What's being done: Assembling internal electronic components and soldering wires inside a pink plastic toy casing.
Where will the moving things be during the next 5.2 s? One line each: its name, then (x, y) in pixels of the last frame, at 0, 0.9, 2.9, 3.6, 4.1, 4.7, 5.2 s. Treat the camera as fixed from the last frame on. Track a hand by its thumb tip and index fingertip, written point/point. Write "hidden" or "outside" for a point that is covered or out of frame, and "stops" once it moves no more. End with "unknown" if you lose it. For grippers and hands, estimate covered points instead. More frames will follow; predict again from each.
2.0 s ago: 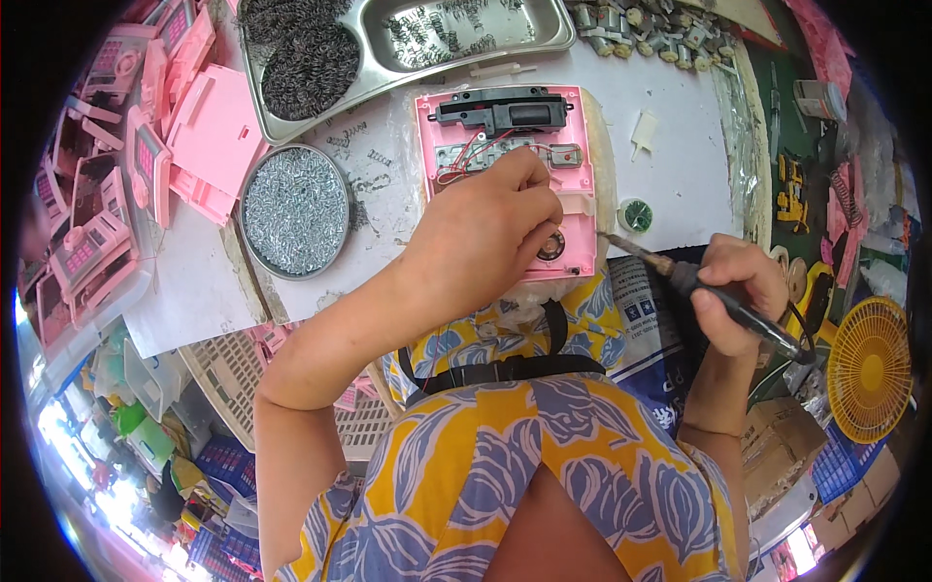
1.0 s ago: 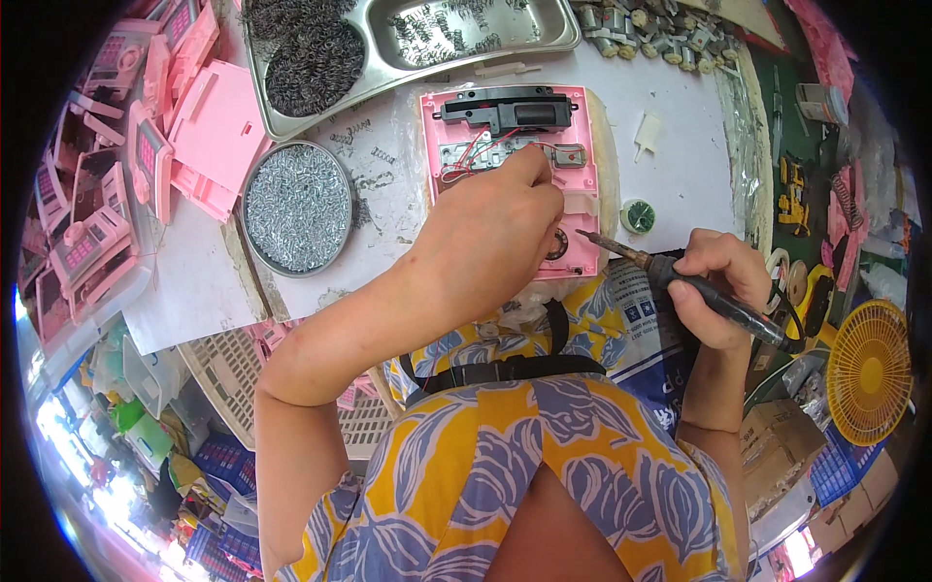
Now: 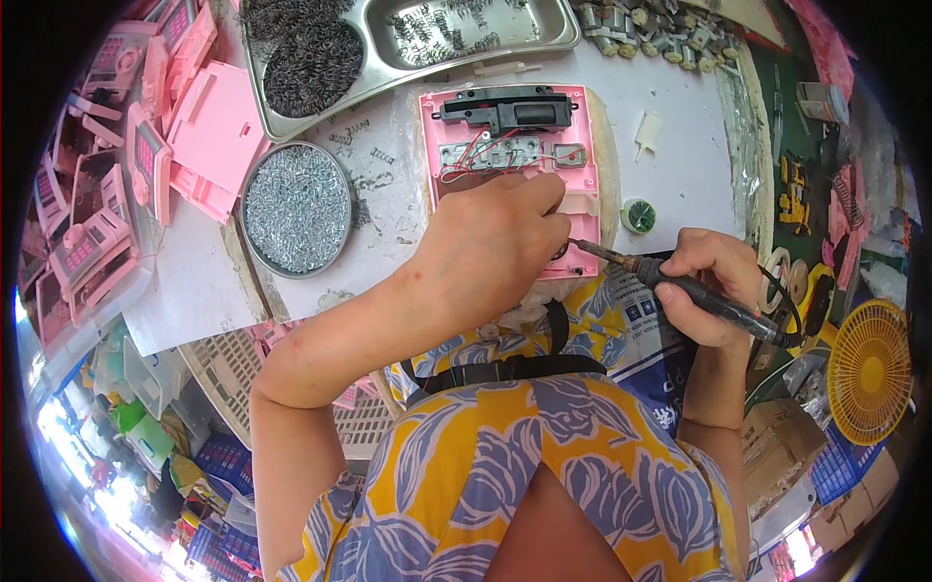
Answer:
soldering iron: (687, 287) (877, 314) (862, 239) stops
left hand: (536, 246)/(551, 228) (540, 235)/(555, 224) (532, 187)/(554, 157) (501, 164)/(500, 144) (525, 174)/(534, 136) (493, 253)/(534, 179) (475, 274)/(519, 209)
right hand: (656, 291)/(672, 270) (876, 295)/(872, 300) (615, 157)/(617, 159) (602, 158)/(605, 157) (617, 162)/(621, 158) (761, 7)/(762, 14) unknown

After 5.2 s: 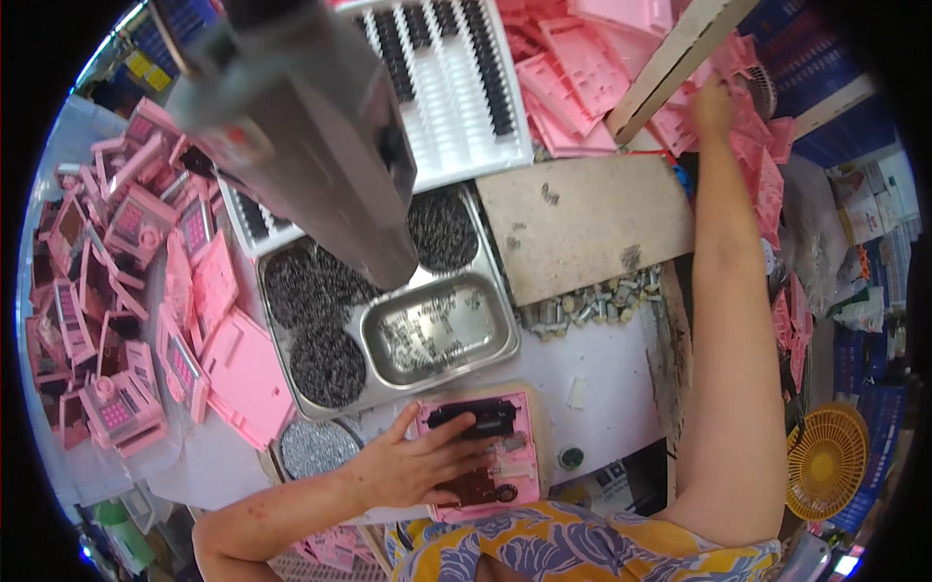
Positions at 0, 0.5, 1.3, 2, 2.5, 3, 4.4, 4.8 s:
pink plastic back cover: hidden (800, 222) (502, 415) (478, 444) stops
gray electric screwdriver: (309, 138) hidden hidden hidden hidden (518, 199) (721, 494) (686, 535)
left hand: (455, 500)/(484, 456) (466, 489)/(494, 442) (481, 463)/(414, 385) (452, 496)/(418, 451) (334, 453)/(323, 441) (313, 428)/(307, 433) (503, 495)/(486, 500) (513, 500)/(495, 501)
right hand: (697, 87)/(711, 75) (820, 255)/(825, 243) (559, 454)/(593, 379) (522, 473)/(515, 419) (617, 359)/(616, 314) (380, 449)/(301, 376) (567, 576)/(579, 547) (542, 573)/(551, 561)

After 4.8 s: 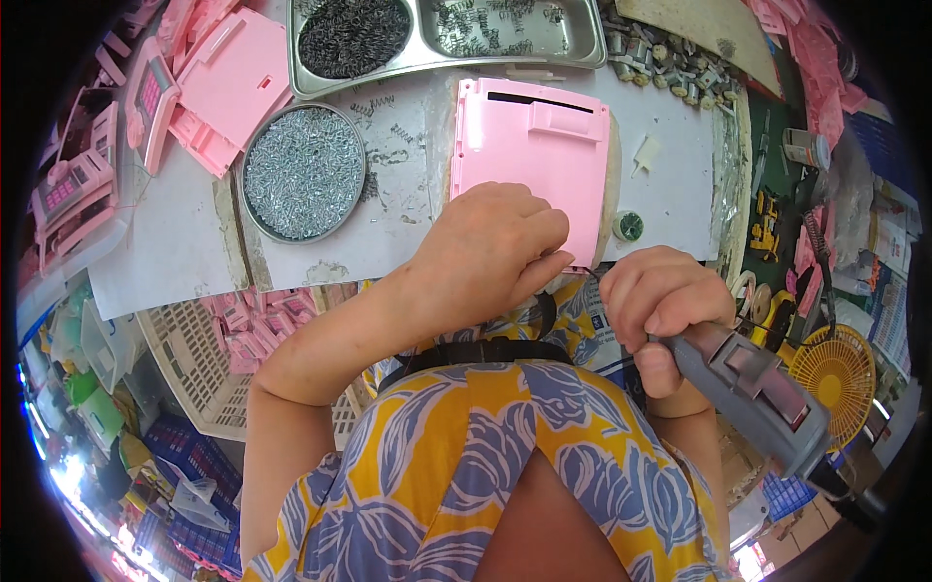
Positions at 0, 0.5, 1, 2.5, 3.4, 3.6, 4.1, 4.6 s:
gray electric screwdriver: (735, 381) (805, 371) (799, 349) (841, 278) (780, 114) (810, 104) (802, 167) (682, 12)
left hand: (562, 259)/(542, 251) (576, 283)/(577, 269) (449, 191)/(437, 172) (581, 218)/(583, 206) (318, 152)/(308, 156) (300, 144)/(290, 151) (494, 201)/(496, 187) (337, 160)/(321, 141)
right hand: (624, 358)/(656, 326) (756, 423)/(772, 335) (762, 388)/(780, 300) (813, 331)/(814, 243) (675, 84)/(688, 57) (752, 81)/(743, 40) (788, 287)/(753, 128) (609, 8)/outside

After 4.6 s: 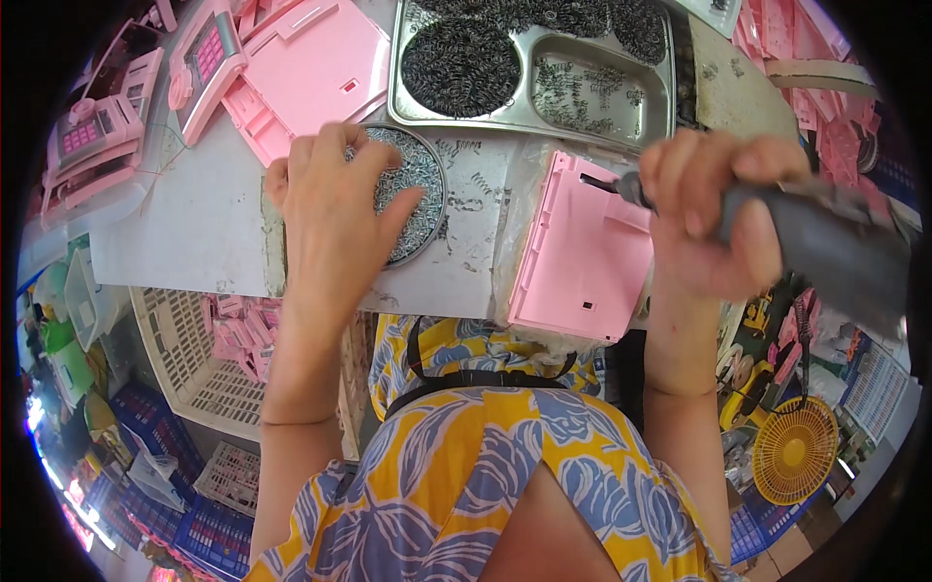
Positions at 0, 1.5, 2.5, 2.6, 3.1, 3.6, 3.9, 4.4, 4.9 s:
pink plastic back cover: (585, 247) (585, 247) (585, 247) (585, 247) (585, 247) (585, 247) (591, 260) (300, 389) hidden
gray electric screwdriver: (794, 240) (757, 285) (738, 200) (748, 214) (752, 387) (671, 435) (770, 344) (866, 362) (854, 246)
pink toy casing with keypad and loose wires: (205, 67) (205, 67) (205, 67) (205, 67) (205, 67) (205, 67) (205, 67) (205, 67) (211, 27)
left hand: (412, 192)/(403, 170) (511, 218)/(507, 200) (491, 240)/(485, 236) (504, 258)/(506, 252) (521, 290)/(535, 279) (497, 285)/(542, 267) (604, 223)/(616, 194) (296, 386)/(278, 343) (266, 33)/(200, 35)
right hand: (755, 217)/(753, 153) (676, 303)/(669, 210) (587, 218)/(593, 160) (623, 247)/(620, 168) (677, 449)/(690, 355) (535, 416)/(555, 394) (724, 403)/(717, 331) (862, 392)/(865, 332) (832, 288)/(826, 174)

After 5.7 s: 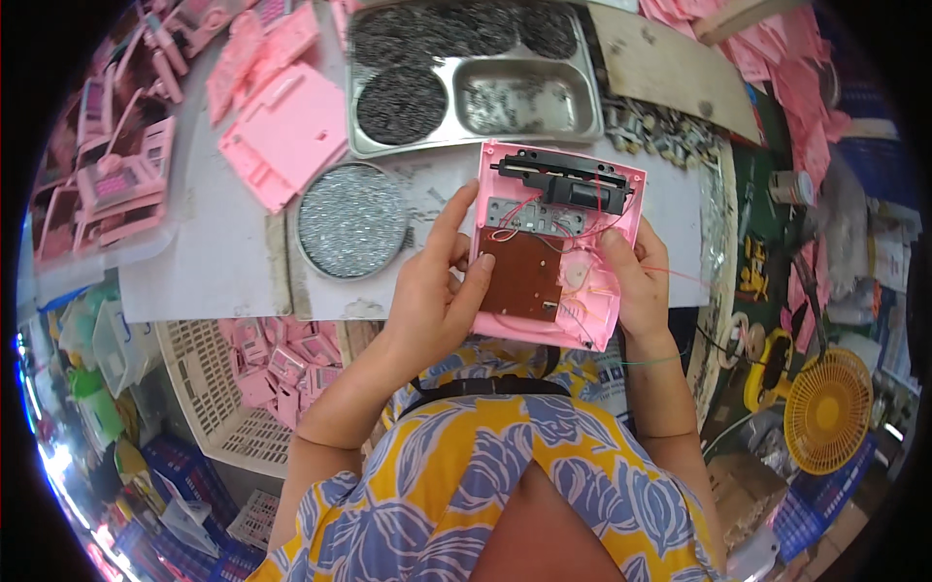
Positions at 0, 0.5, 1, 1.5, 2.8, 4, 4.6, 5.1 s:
pink toy casing with keypad and loose wires: (553, 244) (535, 230) stops
small round black speaker: hidden hidden hidden hidden outside (563, 280) stops
left hand: (480, 266)/(463, 190) (482, 236)/(484, 200) (542, 331)/(569, 306) (501, 321)/(507, 310) (485, 323)/(485, 309) (481, 317)/(486, 302) (480, 319)/(484, 305) (480, 309)/(485, 294)
right hand: (606, 235)/(591, 201) (575, 207)/(589, 163) (579, 399)/(566, 374) (545, 337)/(543, 298) outside (562, 298)/(571, 279) (561, 297)/(569, 282) (655, 232)/(642, 209)

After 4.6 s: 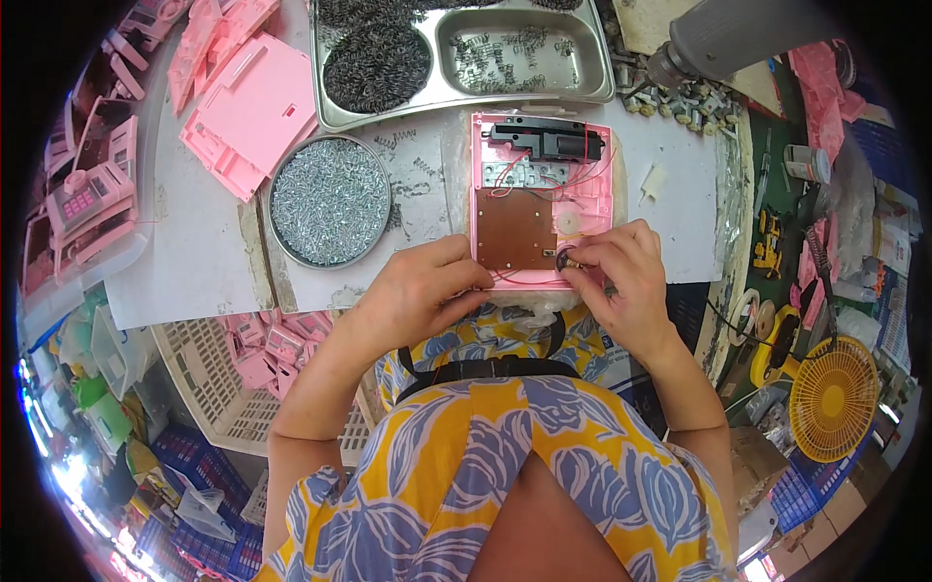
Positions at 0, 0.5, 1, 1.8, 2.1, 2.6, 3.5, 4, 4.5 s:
white plastic latch: (654, 182) (656, 182) (708, 205) (633, 250) (630, 319) (698, 247) (585, 223) (580, 225) hidden
small metal spring: hidden hidden hidden (582, 228) (598, 320) hidden hidden hidden hidden
left hand: (479, 300)/(483, 286) (479, 293)/(485, 276) (507, 48)/(499, 42) (572, 221)/(592, 225) (582, 324)/(592, 308) (574, 241)/(576, 230) (545, 267)/(555, 255) (541, 262)/(554, 247) (645, 204)/(635, 188)
right hand: (569, 274)/(577, 257) (668, 201)/(655, 176) (710, 203)/(708, 192) (611, 273)/(616, 234) (628, 338)/(624, 296) (688, 273)/(687, 235) (605, 241)/(602, 216) (686, 158)/(692, 140) (673, 220)/(679, 179)

